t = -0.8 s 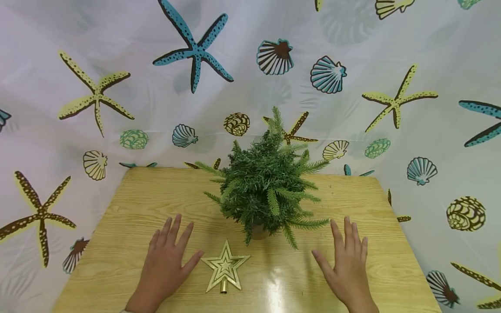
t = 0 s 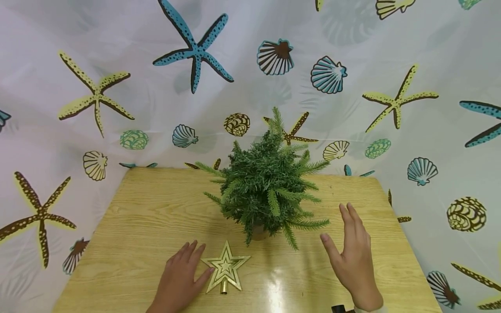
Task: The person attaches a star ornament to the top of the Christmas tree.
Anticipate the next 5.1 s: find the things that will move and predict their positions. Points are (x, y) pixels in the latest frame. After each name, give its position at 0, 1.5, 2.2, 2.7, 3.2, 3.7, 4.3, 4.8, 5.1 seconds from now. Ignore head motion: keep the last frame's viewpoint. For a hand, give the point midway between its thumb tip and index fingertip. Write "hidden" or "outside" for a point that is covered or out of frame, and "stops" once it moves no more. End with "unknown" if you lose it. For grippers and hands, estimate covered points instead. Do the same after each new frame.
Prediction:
gold star tree topper: (225, 266) (225, 266) (225, 266) (222, 262) (214, 263) (217, 260) (212, 252) (211, 239) (219, 228)
left hand: (202, 246) (205, 263) (205, 270) (204, 271) (197, 271) (203, 264) (199, 259) (198, 251) (204, 242)
right hand: (310, 212) (293, 183) (279, 171) (274, 167) (270, 157) (267, 165) (264, 170) stops

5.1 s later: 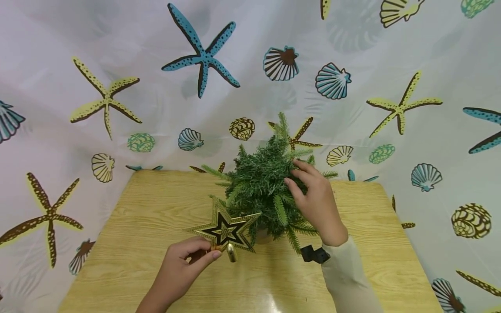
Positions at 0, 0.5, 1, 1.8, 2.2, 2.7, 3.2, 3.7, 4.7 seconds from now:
gold star tree topper: (225, 230) (235, 204) (250, 171) (276, 142) (285, 132) (291, 131) (290, 133) (292, 139) (291, 145)
left hand: (209, 244) (219, 222) (233, 191) (256, 165) (262, 157) (266, 155) (265, 155) (266, 157) (264, 160)

